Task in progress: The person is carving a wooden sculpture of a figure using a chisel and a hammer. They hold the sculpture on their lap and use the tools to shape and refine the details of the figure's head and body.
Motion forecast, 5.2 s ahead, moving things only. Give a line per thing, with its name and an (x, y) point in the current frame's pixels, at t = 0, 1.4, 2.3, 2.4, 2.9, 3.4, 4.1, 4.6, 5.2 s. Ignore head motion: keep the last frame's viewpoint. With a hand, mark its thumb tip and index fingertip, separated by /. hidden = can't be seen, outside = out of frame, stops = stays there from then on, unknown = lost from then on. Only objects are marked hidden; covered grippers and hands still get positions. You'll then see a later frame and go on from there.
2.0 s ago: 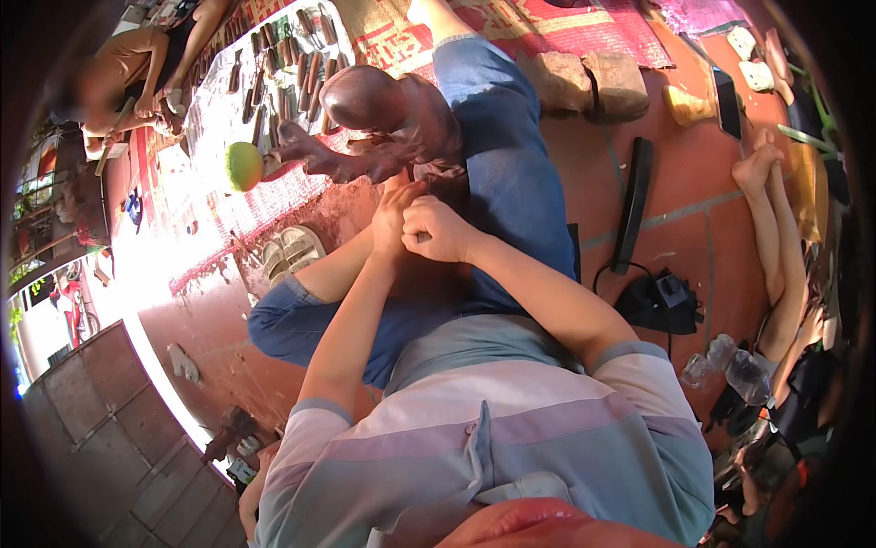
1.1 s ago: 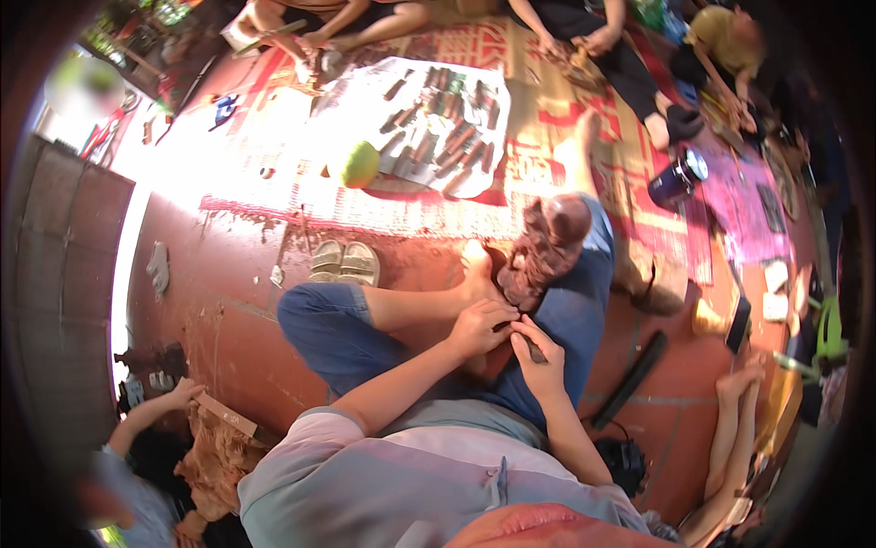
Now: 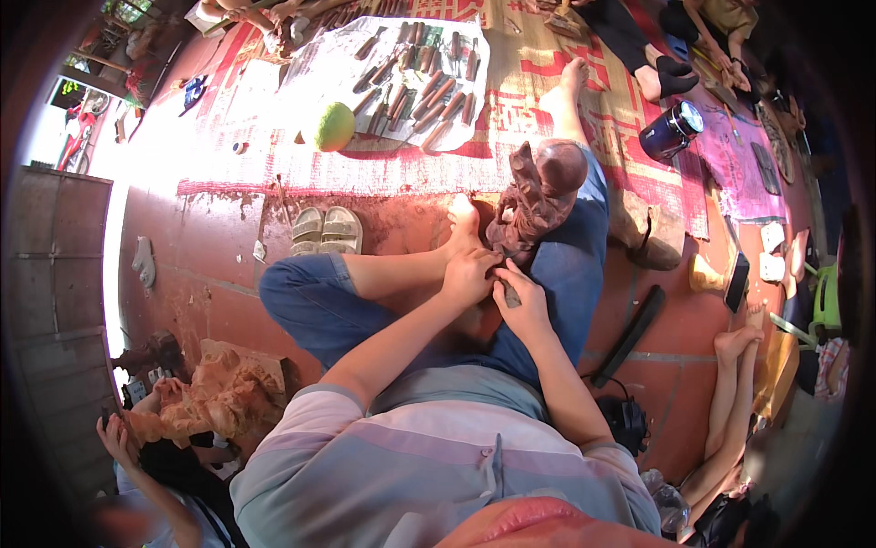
flat metal carving chisel: (508, 289) (504, 288) (503, 293) (498, 286) stops
left hand: (494, 271)/(499, 258) (488, 272)/(495, 258) (487, 261)/(494, 248) (486, 270)/(490, 260) (486, 257)/(494, 242) stops

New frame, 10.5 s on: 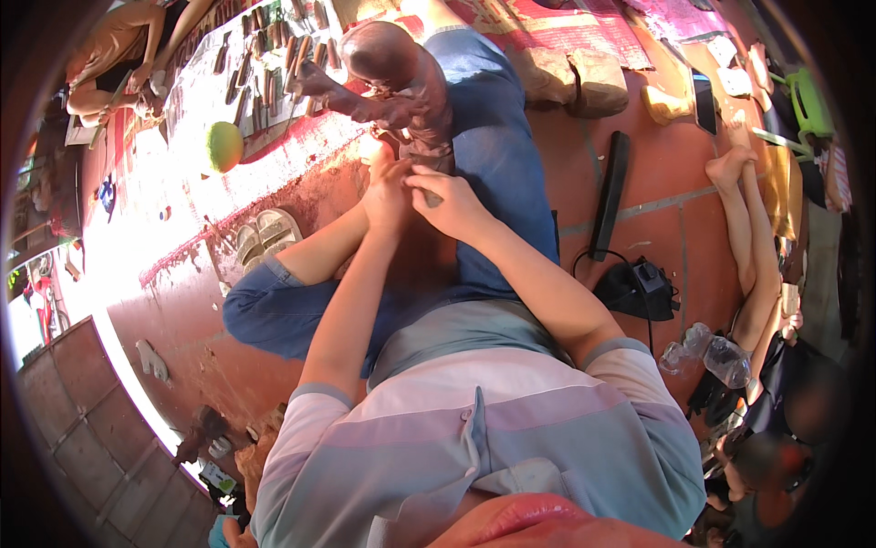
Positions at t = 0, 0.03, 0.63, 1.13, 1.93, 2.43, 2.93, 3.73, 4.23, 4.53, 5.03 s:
flat metal carving chisel: (427, 195) (431, 199) (430, 192) (437, 212) (431, 198) (439, 211) (433, 192) (441, 207) (465, 201) (522, 181) (448, 178)
left hand: (411, 182)/(411, 169) (409, 180)/(410, 167) (415, 180)/(415, 164) (419, 186)/(418, 173) (418, 183)/(419, 168) (417, 183)/(416, 170) (415, 181)/(417, 168) (421, 189)/(419, 174) (426, 185)/(413, 158) (465, 186)/(436, 157) (461, 242)/(456, 246)
right hand: (416, 197)/(411, 185) (419, 198)/(413, 186) (420, 194)/(413, 180) (422, 207)/(418, 195) (420, 197)/(414, 182) (427, 207)/(420, 194) (421, 192)/(414, 180) (428, 205)/(420, 193) (466, 212)/(453, 196) (533, 190)/(517, 173) (435, 182)/(427, 172)

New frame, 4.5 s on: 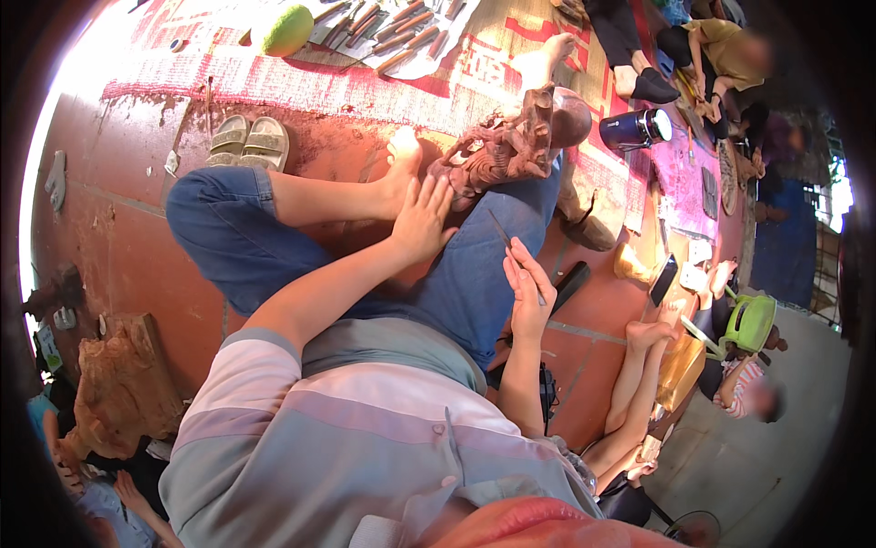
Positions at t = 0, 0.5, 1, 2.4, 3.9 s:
flat metal carving chisel: (517, 258) (460, 214) (471, 221) (513, 237) (439, 226)
left hand: (455, 227)/(449, 188) (418, 269)/(409, 269) (412, 244)/(412, 242) (457, 224)/(454, 182) (425, 193)/(437, 185)
right hand: (522, 269)/(517, 249) (448, 210)/(446, 198) (469, 223)/(462, 216) (538, 253)/(528, 242) (428, 216)/(433, 205)

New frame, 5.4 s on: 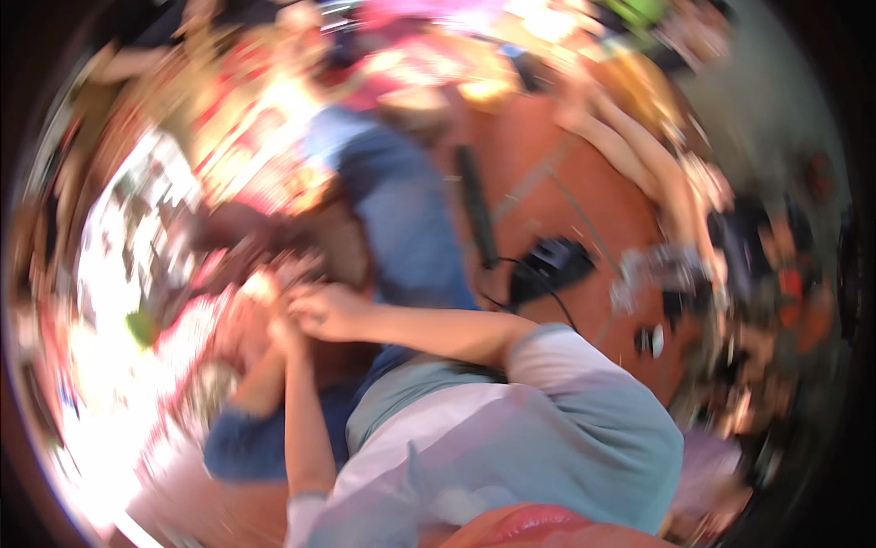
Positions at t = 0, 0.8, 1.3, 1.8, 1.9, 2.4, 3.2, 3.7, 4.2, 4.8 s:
flat metal carving chisel: (297, 315) (305, 311) (321, 311) (319, 299) (326, 296) (327, 306) (324, 316) (303, 313) (302, 321) (311, 322)
right hand: (303, 324)/(294, 313) (304, 322)/(296, 310) (311, 314)/(302, 300) (309, 305)/(300, 295) (313, 299)/(306, 294) (316, 308)/(308, 302) (312, 318)/(303, 307) (296, 316)/(291, 305) (295, 321)/(293, 312) (300, 318)/(296, 311)

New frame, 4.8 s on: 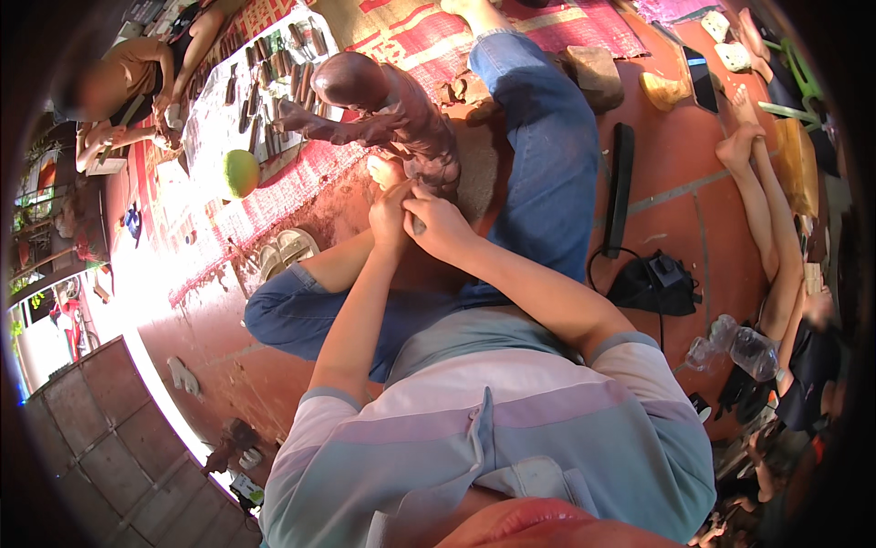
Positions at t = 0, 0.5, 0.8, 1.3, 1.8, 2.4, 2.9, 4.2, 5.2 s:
flat metal carving chisel: (416, 222) (472, 195) (513, 165) (446, 177) (456, 176) (458, 184) (530, 148) (467, 189) (478, 188)
left hand: (410, 195)/(413, 179) (434, 190)/(405, 163) (501, 255)/(493, 244) (433, 244)/(434, 235) (444, 245)/(446, 235) (448, 249)/(450, 240) (467, 184)/(444, 164) (471, 239)/(474, 229) (468, 215)/(443, 179)
right hand: (407, 214)/(405, 205) (472, 198)/(463, 197) (522, 152)/(511, 157) (443, 181)/(433, 175) (439, 177)/(431, 172) (444, 186)/(435, 180) (530, 144)/(522, 138) (452, 189)/(444, 183) (458, 186)/(450, 180)

